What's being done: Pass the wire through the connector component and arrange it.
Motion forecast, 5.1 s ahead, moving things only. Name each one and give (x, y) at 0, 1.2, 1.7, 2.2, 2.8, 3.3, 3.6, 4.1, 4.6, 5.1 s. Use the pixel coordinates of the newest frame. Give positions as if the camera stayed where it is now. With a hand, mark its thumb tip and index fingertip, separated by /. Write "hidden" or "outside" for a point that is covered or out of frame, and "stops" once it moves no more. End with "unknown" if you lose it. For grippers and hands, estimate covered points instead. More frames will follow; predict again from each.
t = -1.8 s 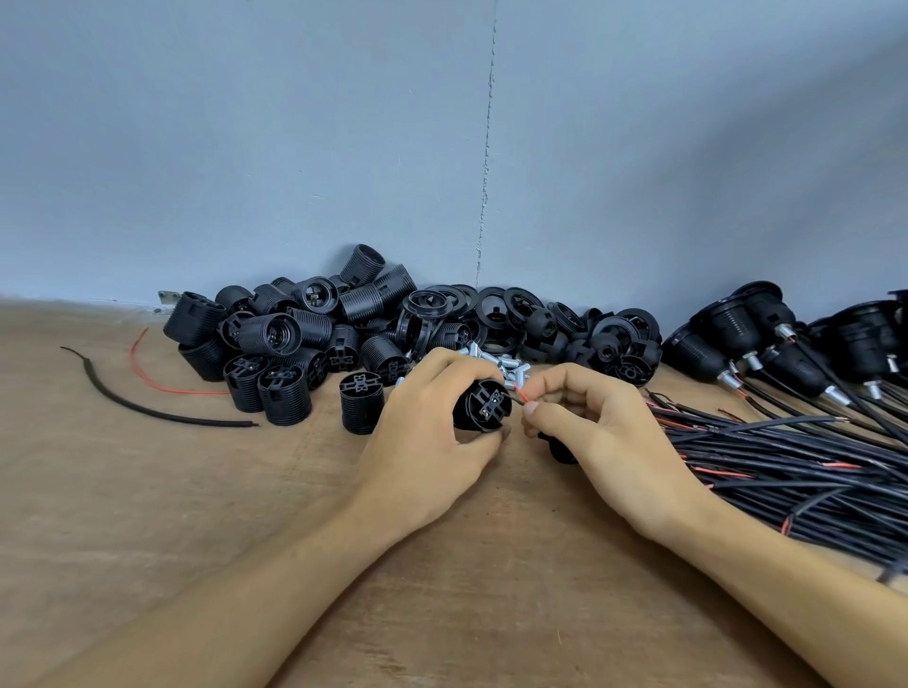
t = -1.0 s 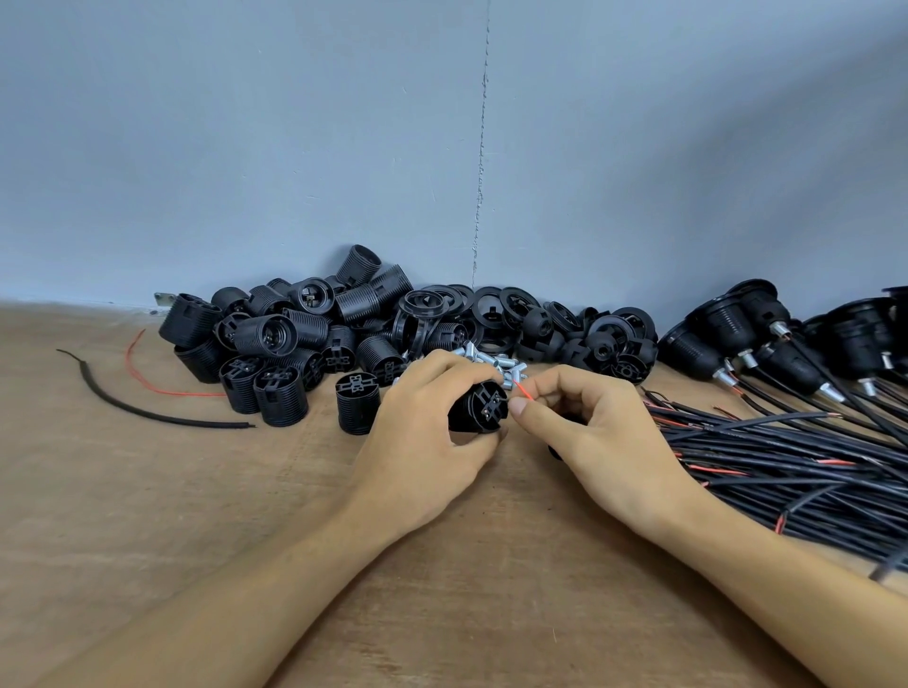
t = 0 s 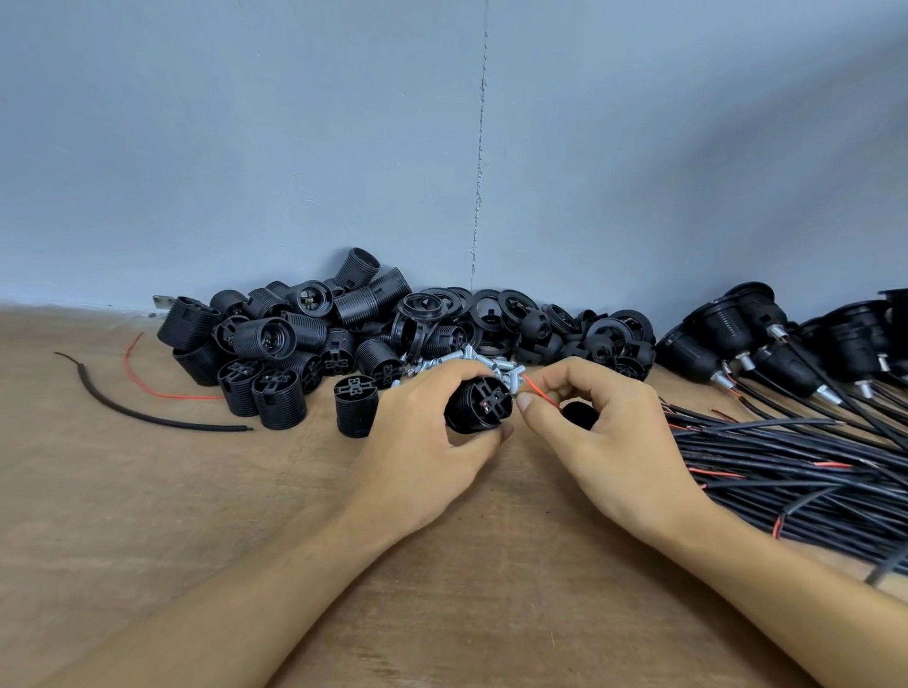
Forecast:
black threaded lamp socket body: (480, 404) (485, 424) (481, 423) (486, 430) (485, 423) (489, 427) (491, 429) (492, 430) (478, 411) (476, 407)
black socket cap with metal stem: (577, 416) (570, 431) (571, 427) (565, 426) (572, 425) (569, 430) (568, 431) (568, 431) (567, 429) (580, 434)
black cable with red wire: (541, 393) (537, 413) (528, 407) (532, 409) (531, 406) (537, 412) (537, 412) (537, 414) (514, 404) (502, 411)
left hand: (509, 421)/(500, 383) (516, 436)/(505, 430) (513, 446)/(507, 414) (521, 451)/(511, 416) (514, 441)/(500, 414) (521, 446)/(506, 431) (523, 447)/(511, 426) (523, 446)/(513, 424) (504, 430)/(494, 393) (505, 424)/(506, 399)
right hand: (524, 398)/(519, 402) (521, 415)/(518, 423) (516, 411)/(519, 423) (515, 415)/(525, 436) (519, 411)/(522, 426) (522, 416)/(526, 436) (522, 418)/(529, 439) (518, 418)/(529, 443) (514, 415)/(512, 412) (513, 420)/(509, 430)

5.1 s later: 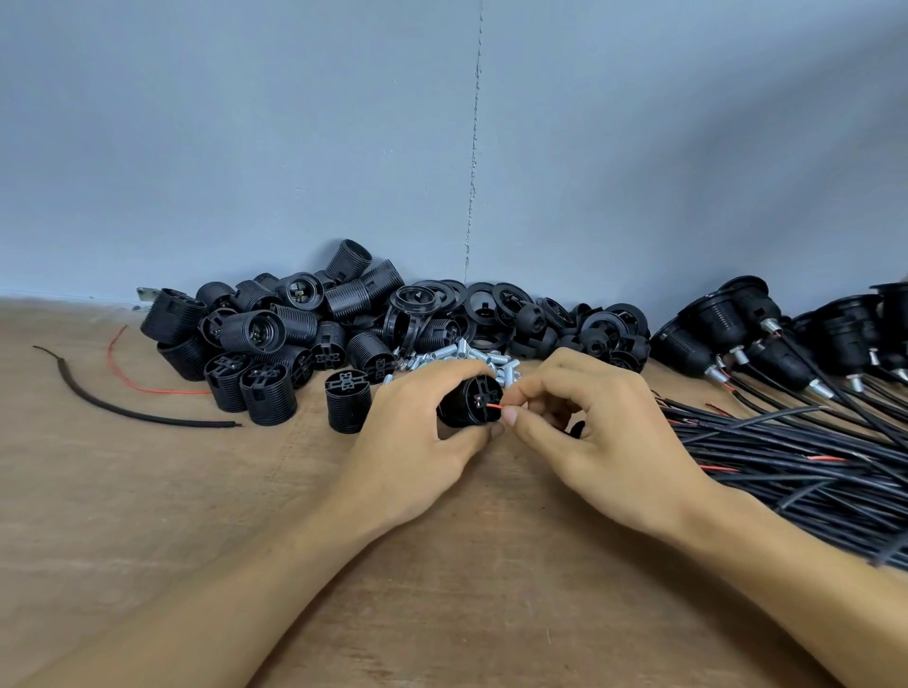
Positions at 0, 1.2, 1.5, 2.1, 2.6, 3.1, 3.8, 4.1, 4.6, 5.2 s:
black threaded lamp socket body: (470, 401) (468, 400) (469, 403) (472, 419) (476, 428) (475, 426) (481, 428) (482, 430) (484, 430) (476, 416)
black socket cap with metal stem: (576, 428) (579, 434) (577, 436) (568, 443) (561, 449) (565, 440) (559, 441) (561, 443) (560, 441) (574, 433)
black cable with red wire: (497, 406) (494, 409) (495, 411) (545, 429) (504, 428) (503, 424) hidden hidden hidden (502, 419)
left hand: (500, 419)/(500, 394) (506, 421)/(490, 376) (511, 424)/(493, 378) (509, 425)/(508, 404) (503, 444)/(509, 420) (498, 438)/(495, 428) (499, 441)/(502, 424) (501, 441)/(502, 420) (500, 441)/(502, 423) (501, 428)/(489, 395)
right hand: (508, 415)/(504, 425) (509, 410)/(503, 414) (510, 412)/(505, 418) (511, 420)/(508, 422) (516, 431)/(511, 434) (511, 427)/(510, 431) (514, 429)/(516, 437) (513, 428)/(520, 439) (512, 428)/(518, 439) (511, 426)/(509, 426)

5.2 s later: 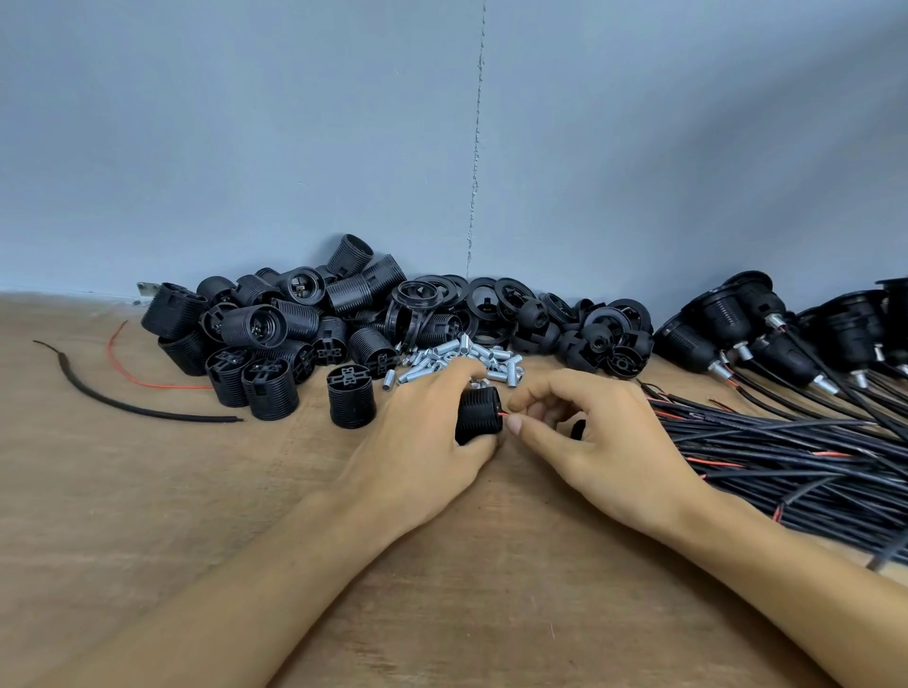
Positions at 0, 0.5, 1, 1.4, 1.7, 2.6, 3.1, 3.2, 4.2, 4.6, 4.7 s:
black threaded lamp socket body: (478, 411) (479, 420) (480, 422) (481, 423) (484, 423) (474, 406) (464, 398) (464, 397) (474, 403) (483, 401) (483, 400)
black socket cap with metal stem: (577, 428) (573, 436) (571, 436) (571, 437) (570, 438) (575, 433) (568, 417) (568, 410) (535, 415) (532, 405) (528, 405)
black cable with red wire: (505, 414) (504, 420) (505, 421) hidden hidden (537, 422) (532, 401) (530, 393) (515, 406) (517, 390) (512, 403)
left hand: (503, 423)/(492, 390) (505, 432)/(492, 411) (505, 431)/(492, 413) (506, 433)/(489, 416) (509, 435)/(498, 415) (509, 427)/(493, 388) (501, 413)/(483, 378) (500, 413)/(483, 378) (501, 429)/(502, 382) (522, 450)/(509, 381) (535, 453)/(507, 383)
right hand: (513, 421)/(512, 421) (515, 425)/(516, 431) (517, 422)/(519, 432) (514, 424)/(520, 435) (518, 426)/(521, 437) (557, 465)/(539, 396) (560, 418)/(538, 428) (564, 399)/(541, 411) (530, 409)/(514, 404) (515, 416)/(515, 393) (509, 420)/(509, 393)

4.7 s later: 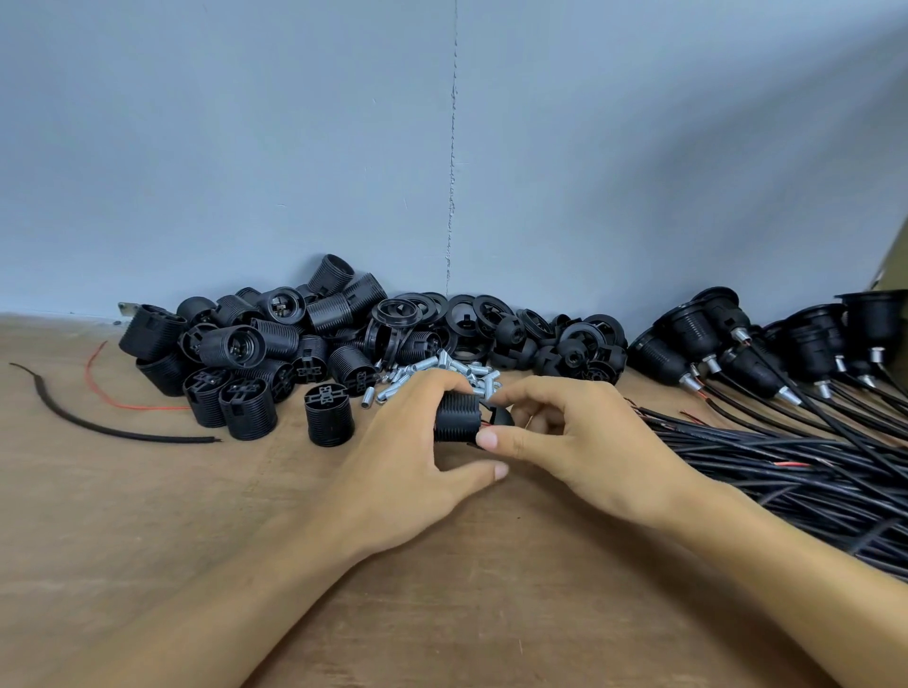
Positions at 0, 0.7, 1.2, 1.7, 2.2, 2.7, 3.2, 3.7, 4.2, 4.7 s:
black socket cap with metal stem: (501, 421) (490, 428) (487, 426) (489, 422) (495, 429) (492, 437) (496, 438) (493, 438) (492, 439) (495, 413)
black cable with red wire: (485, 420) hidden hidden (540, 447) (544, 444) (541, 452) (534, 458) (538, 465) (538, 465) (549, 447)
left hand: (508, 469)/(480, 400) (491, 465)/(480, 416) (491, 459)/(474, 419) (494, 452)/(479, 406) (470, 461)/(484, 409) (496, 452)/(488, 410) (511, 433)/(483, 418) (517, 440)/(491, 409) (514, 444)/(499, 413) (520, 426)/(498, 398)
right hand: (481, 437)/(483, 409) (473, 441)/(478, 424) (474, 438)/(474, 425) (471, 436)/(471, 407) (477, 458)/(480, 410) (482, 464)/(475, 419) (478, 466)/(477, 429) (475, 472)/(480, 433) (470, 474)/(479, 435) (497, 441)/(477, 388)

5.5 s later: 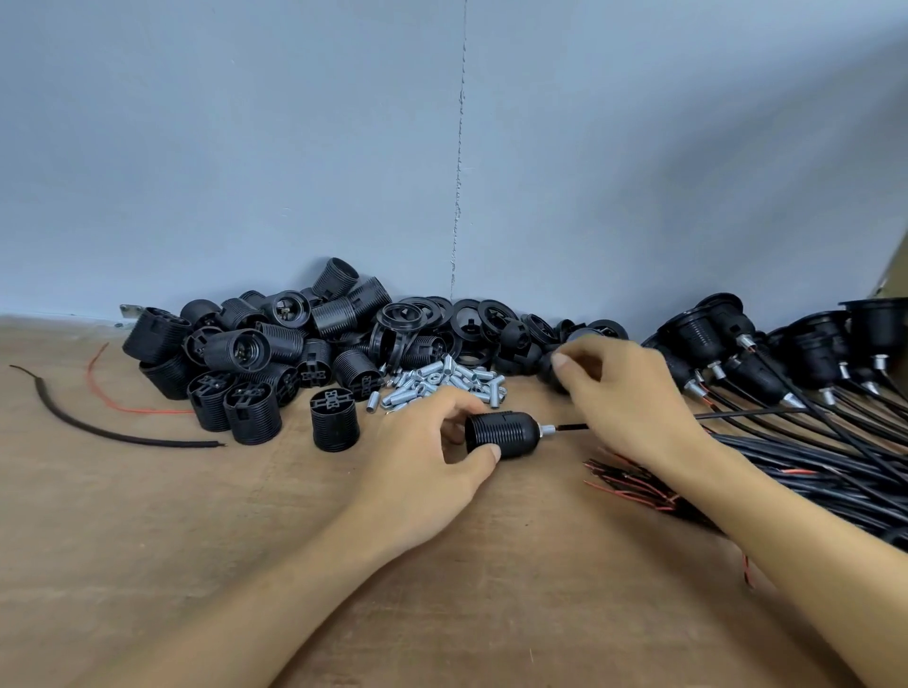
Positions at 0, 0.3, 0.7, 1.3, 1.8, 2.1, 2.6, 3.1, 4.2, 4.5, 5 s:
black threaded lamp socket body: (490, 434) (499, 434) (498, 433) (497, 444) (499, 436) (497, 413) (502, 404) (498, 409) (513, 388) (504, 398) (495, 406)
black socket cap with metal stem: (525, 433) (535, 432) (533, 432) (535, 434) (535, 434) (535, 416) (539, 413) (535, 415) (548, 393) (541, 402) (530, 411)
black cable with red wire: (575, 427) (602, 424) (625, 422) (687, 415) (692, 415) (698, 419) (697, 421) (697, 421) (713, 419) (712, 419) (707, 428)
black plastic shade ring: (607, 331) (598, 329) (589, 328) (486, 393) (460, 392) (467, 400) (475, 392) (473, 401) (489, 400) (472, 402) (466, 391)
left hand: (497, 446)/(491, 412) (506, 448)/(495, 410) (504, 445)/(497, 412) (473, 381)/(489, 387) (471, 394)/(451, 374) (489, 422)/(468, 381) (491, 441)/(477, 368) (480, 441)/(479, 370) (476, 407)/(488, 382) (460, 392)/(486, 362) (467, 409)/(479, 356)
right hand: (565, 355)/(551, 356) (599, 345)/(595, 329) (606, 328)/(585, 315) (496, 418)/(503, 410) (521, 451)/(505, 395) (523, 439)/(508, 382) (524, 427)/(508, 380) (523, 423)/(505, 388) (543, 392)/(526, 385) (532, 404)/(519, 384) (522, 410)/(508, 387)

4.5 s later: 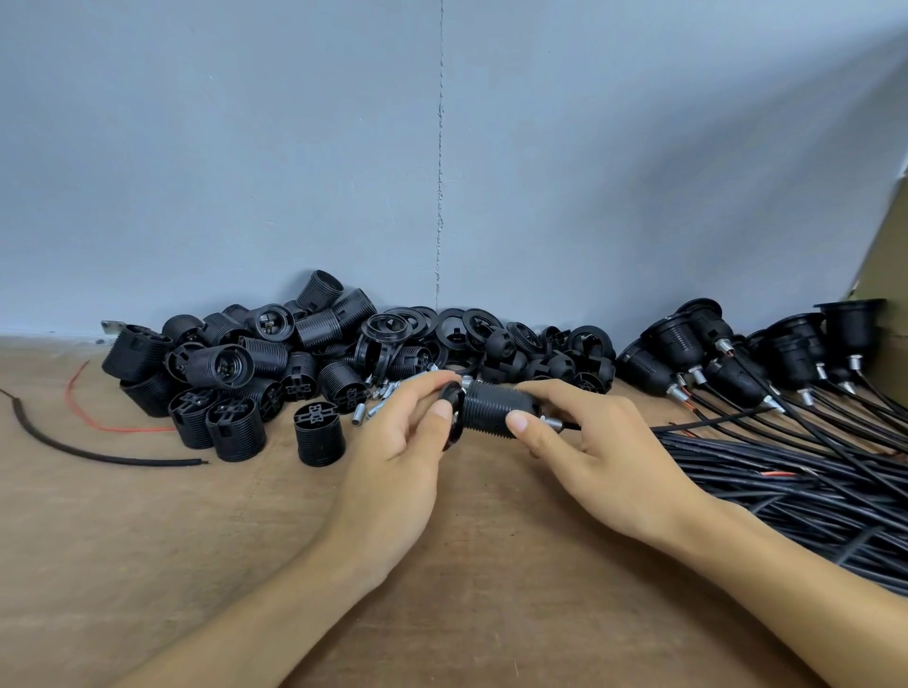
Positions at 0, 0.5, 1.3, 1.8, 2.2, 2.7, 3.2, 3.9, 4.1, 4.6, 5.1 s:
black threaded lamp socket body: (487, 409) (477, 417) (474, 413) (479, 415) (497, 396) (501, 407) (500, 409) (516, 382) (540, 356) (701, 279) (690, 291)
black socket cap with metal stem: (524, 411) (513, 421) (511, 430) (515, 427) (534, 406) (541, 412) (540, 414) (549, 390) (569, 366) (718, 298) (703, 308)
black cable with red wire: (688, 426) (683, 435) (682, 434) (703, 431) (714, 434) (715, 435) (714, 434) (722, 431) (739, 425) (833, 425) (820, 422)
black plastic shade ring: (453, 414) (448, 403) (456, 404) (461, 404) (478, 388) (481, 403) (483, 405) (505, 379) (528, 351) (694, 270) (685, 285)
left hand: (444, 404)/(469, 373) (451, 420)/(463, 367) (502, 429)/(468, 356) (509, 434)/(478, 359) (467, 425)/(478, 402) (453, 392)/(481, 409) (490, 435)/(499, 382) (492, 450)/(459, 482) (492, 454)/(470, 483) (505, 460)/(485, 490) (508, 463)/(490, 491)
right hand: (514, 414)/(502, 394) (504, 421)/(491, 397) (504, 398)/(491, 398) (501, 412)/(498, 395) (522, 392)/(511, 383) (528, 409)/(514, 390) (528, 406)/(516, 388) (537, 395)/(536, 361) (557, 375)/(560, 334) (709, 303)/(727, 268) (693, 333)/(696, 292)

